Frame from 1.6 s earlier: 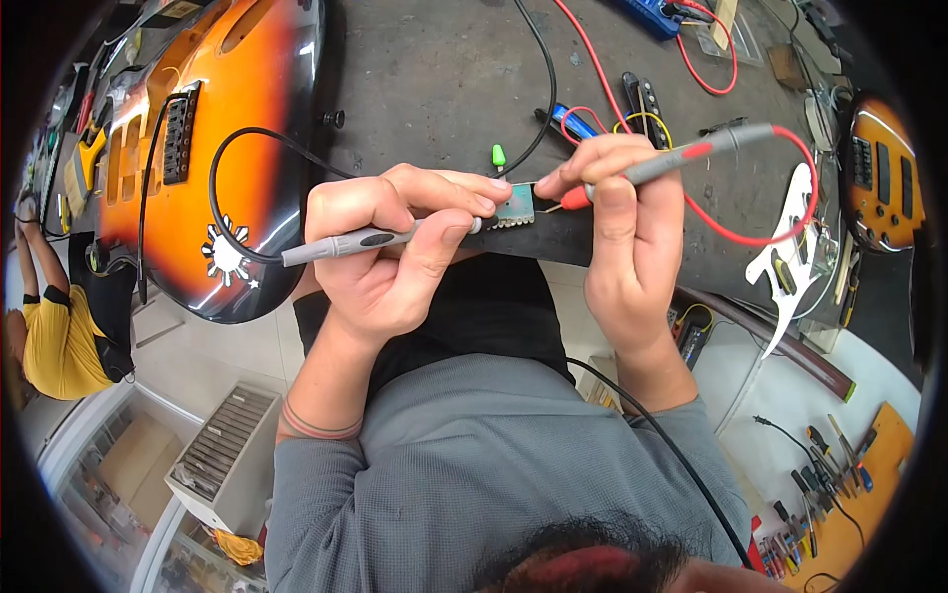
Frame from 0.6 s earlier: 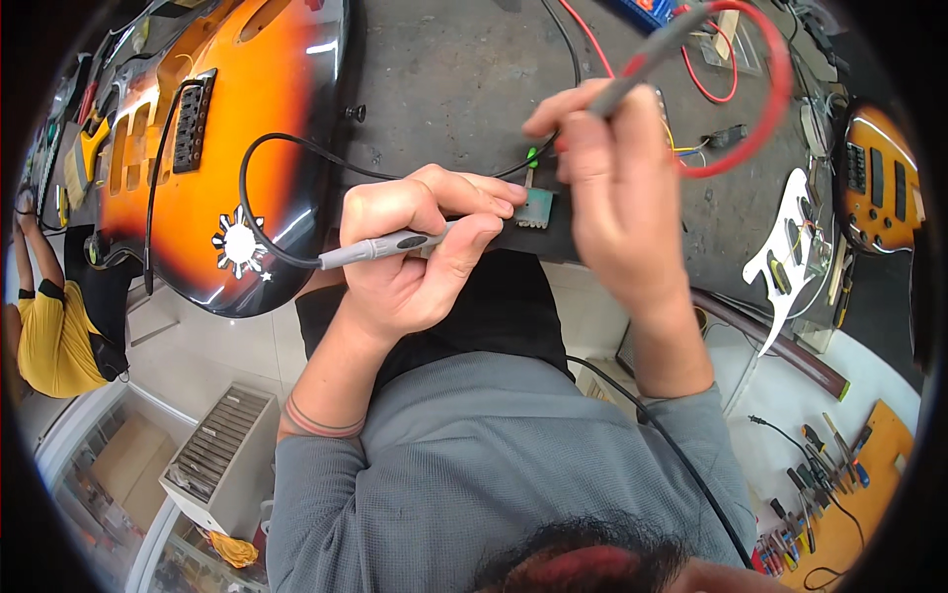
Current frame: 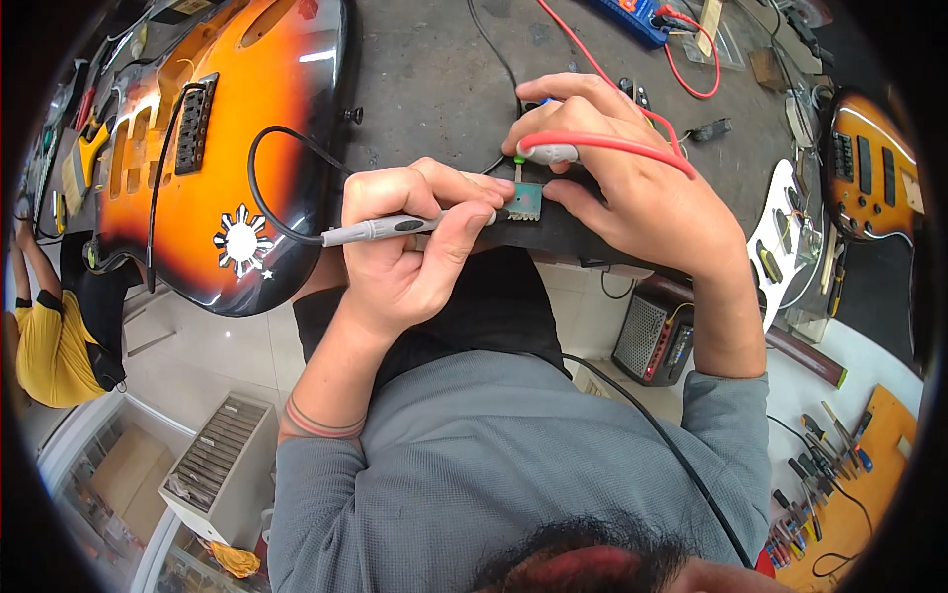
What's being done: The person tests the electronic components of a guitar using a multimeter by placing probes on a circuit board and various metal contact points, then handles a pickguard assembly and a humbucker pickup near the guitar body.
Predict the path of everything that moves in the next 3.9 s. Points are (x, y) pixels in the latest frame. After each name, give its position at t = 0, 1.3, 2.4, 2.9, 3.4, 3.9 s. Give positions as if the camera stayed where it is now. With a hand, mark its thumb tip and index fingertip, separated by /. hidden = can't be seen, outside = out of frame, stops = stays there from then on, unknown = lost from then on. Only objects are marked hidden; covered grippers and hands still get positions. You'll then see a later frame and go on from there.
grey multimeter probe with red tip and lead: (548, 153) (652, 212) (647, 216) stops
right hand: (559, 180)/(533, 138) (597, 212)/(586, 198) (580, 215)/(576, 199) (584, 210)/(577, 201) (572, 215)/(567, 198) (569, 216)/(570, 199)

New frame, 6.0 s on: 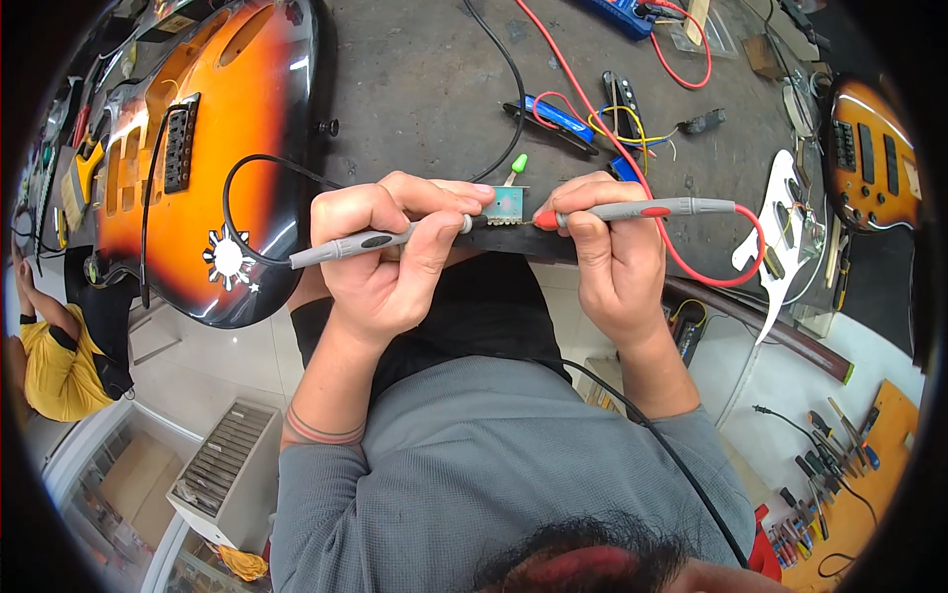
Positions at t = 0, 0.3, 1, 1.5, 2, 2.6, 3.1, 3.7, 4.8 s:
grey multimeter probe with red tip and lead: (634, 209) (632, 208) (630, 213) (632, 204) (628, 207) (626, 212) (685, 134) (652, 62) (652, 62)
grey multimeter probe with black lead: hidden (385, 237) (386, 240) (386, 238) (387, 240) (386, 242) (440, 92) (504, 37) (504, 37)
selector switch with teal board: hidden (506, 204) (507, 204) (505, 205) (506, 204) (507, 205) (503, 205) (520, 218) hidden
right hand: (560, 213)/(559, 202) (555, 211)/(557, 199) (553, 218)/(552, 198) (560, 209)/(555, 200) (551, 213)/(550, 200) (544, 220)/(545, 201) (664, 125)/(645, 158) (562, 192)/(554, 165) (287, 442)/(285, 438)

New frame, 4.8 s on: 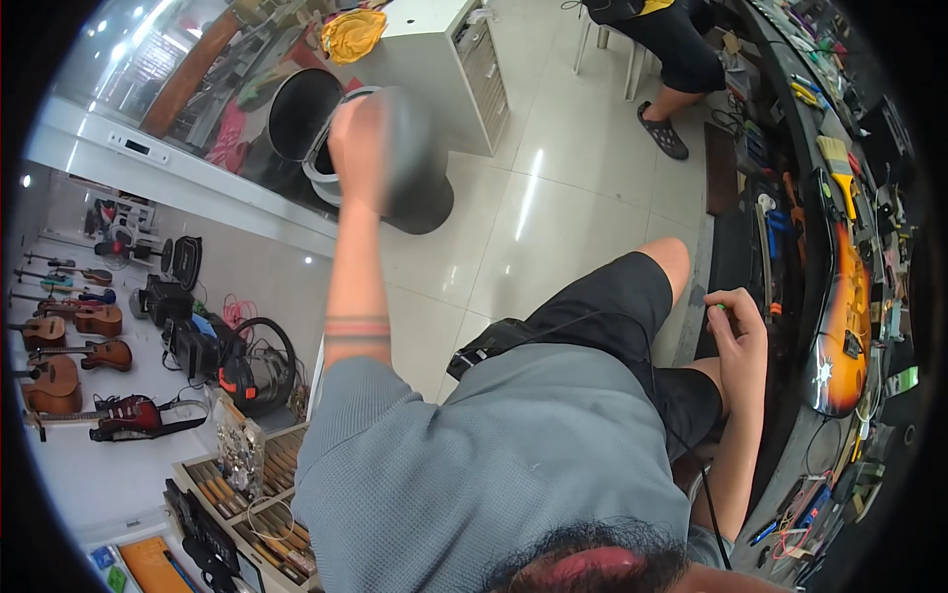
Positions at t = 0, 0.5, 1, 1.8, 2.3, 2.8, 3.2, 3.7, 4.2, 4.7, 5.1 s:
green switch tip cap: hidden (773, 418) (740, 554) (768, 571) hidden hidden hidden hidden hidden hidden hidden
metal selector switch with green board: hidden hidden hidden hidden hidden hidden (239, 412) (203, 423) outside outside outside
left hand: (389, 109)/(379, 103) (718, 266)/(734, 265) (771, 507)/(776, 510) (769, 498)/(773, 498) (729, 560)/(726, 563) (448, 549)/(433, 555) (432, 528)/(418, 530) (444, 522)/(433, 524) outside outside outside
right hand: (711, 309)/(709, 304) (775, 425)/(780, 414) (739, 556)/(743, 564) (756, 576)/(762, 575) (355, 544)/(361, 560) (226, 401)/(226, 403) (242, 414)/(233, 410) (209, 423)/(201, 420) outside outside outside/(617, 592)

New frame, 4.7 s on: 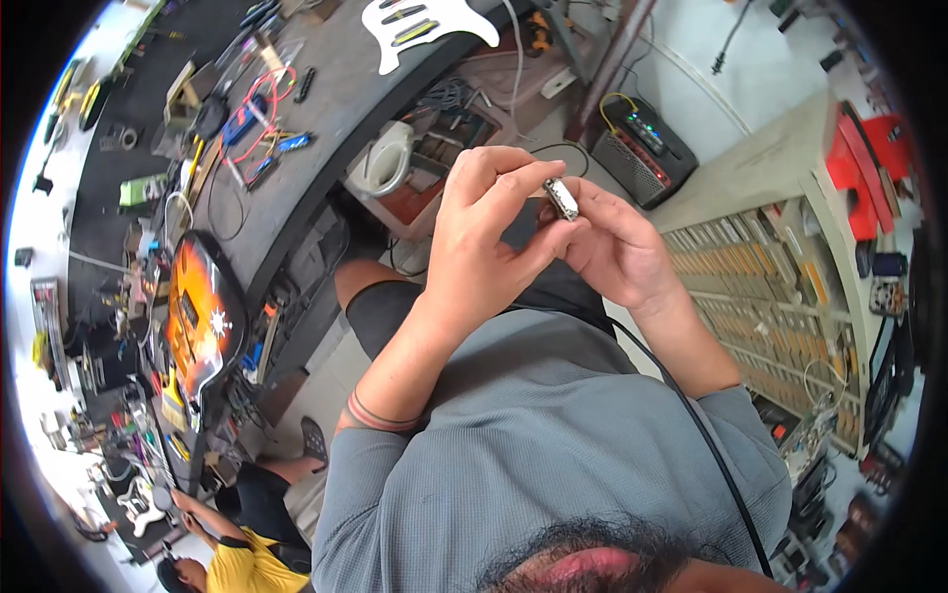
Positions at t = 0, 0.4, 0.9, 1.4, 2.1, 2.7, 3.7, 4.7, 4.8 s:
metal selector switch with green board: (561, 199) (506, 209) (443, 222) (351, 237) (373, 271) (478, 191) (357, 267) (307, 290) (320, 293)
left hand: (568, 228)/(562, 170) (529, 222)/(487, 208) (465, 235)/(430, 203) (383, 254)/(345, 213) (404, 289)/(372, 243) (497, 220)/(474, 172) (373, 276)/(355, 274) (327, 298)/(300, 292) (335, 300)/(310, 295)
right hand: (588, 199)/(552, 188) (533, 221)/(490, 219) (459, 223)/(427, 218) (373, 226)/(367, 221) (429, 224)/(430, 223) (502, 180)/(511, 182) (382, 295)/(365, 243) (317, 288)/(325, 279) (329, 283)/(337, 283)

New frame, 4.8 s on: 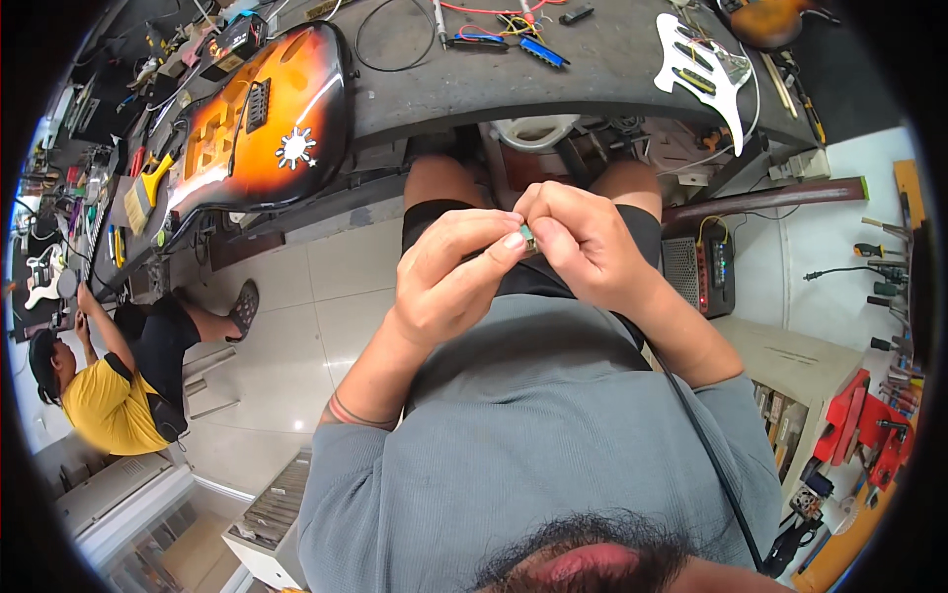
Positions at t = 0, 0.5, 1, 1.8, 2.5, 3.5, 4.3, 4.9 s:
grey multimeter probe with red tip and lead: (526, 9) (526, 9) (526, 9) (526, 9) (526, 9) (609, 15) (600, 69) (566, 68)
grey multimeter probe with black lead: (440, 22) (440, 22) (440, 22) (440, 22) (440, 22) (381, 2) (388, 79) (427, 140)
metal selector switch with green board: (529, 237) (619, 268) (588, 220) (546, 156) (481, 84) (489, 83) stops
left hand: (516, 248)/(526, 234) (603, 273)/(624, 265) (564, 244)/(589, 225) (539, 178)/(544, 148) (503, 105)/(467, 88) (384, 20)/(373, 1) (429, 66)/(423, 67) (468, 120)/(454, 108)
right hand: (532, 229)/(530, 233) (629, 232)/(627, 220) (581, 238)/(589, 231) (554, 141)/(555, 181) (545, 13)/(548, 16) (606, 33)/(591, 0) (574, 80)/(579, 61) (524, 87)/(537, 70)

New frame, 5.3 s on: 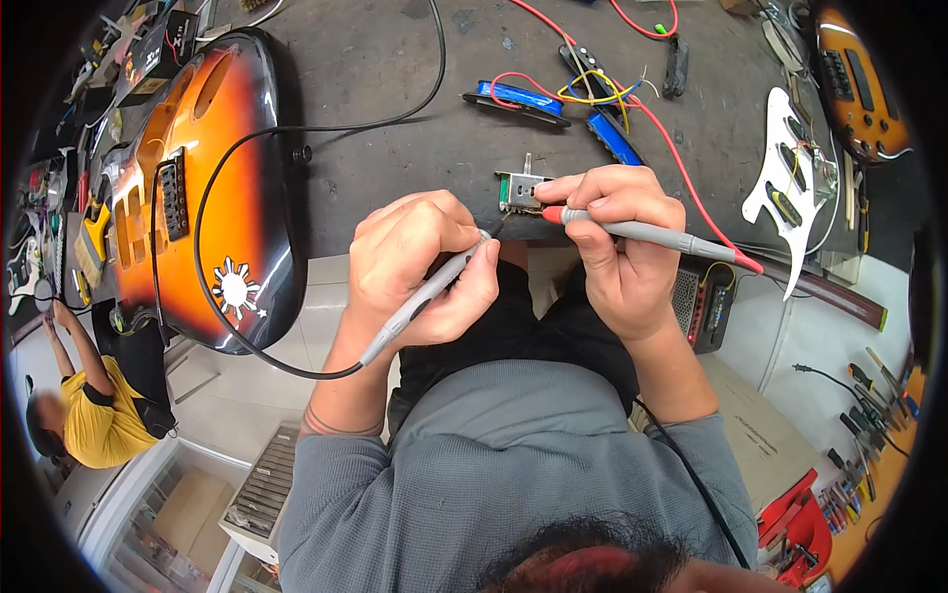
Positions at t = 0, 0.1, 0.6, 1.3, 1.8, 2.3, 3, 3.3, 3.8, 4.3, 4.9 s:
grey multimeter probe with red tip and lead: (646, 233) (643, 236) (639, 243) (613, 266) (604, 273) (604, 274) (603, 279) (600, 279) (601, 281) (620, 196) (620, 205)
grey multimeter probe with black lead: (427, 294) (427, 295) (427, 293) (431, 292) (437, 288) (435, 289) (427, 293) (436, 290) (438, 302) (459, 311) (481, 297)
left hand: (484, 236)/(461, 242) (483, 237)/(461, 242) (488, 236)/(463, 242) (491, 235)/(460, 246) (487, 240)/(461, 249) (484, 239)/(462, 247) (480, 239)/(455, 246) (482, 239)/(459, 246) (481, 241)/(463, 250) (512, 246)/(488, 258) (523, 240)/(502, 244)
right hand: (559, 232)/(588, 204) (555, 231)/(585, 204) (544, 232)/(581, 206) (534, 240)/(561, 226) (532, 248)/(561, 229) (534, 244)/(561, 228) (532, 247)/(558, 232) (533, 248)/(557, 233) (532, 248)/(559, 233) (551, 204)/(574, 187) (556, 209)/(564, 189)

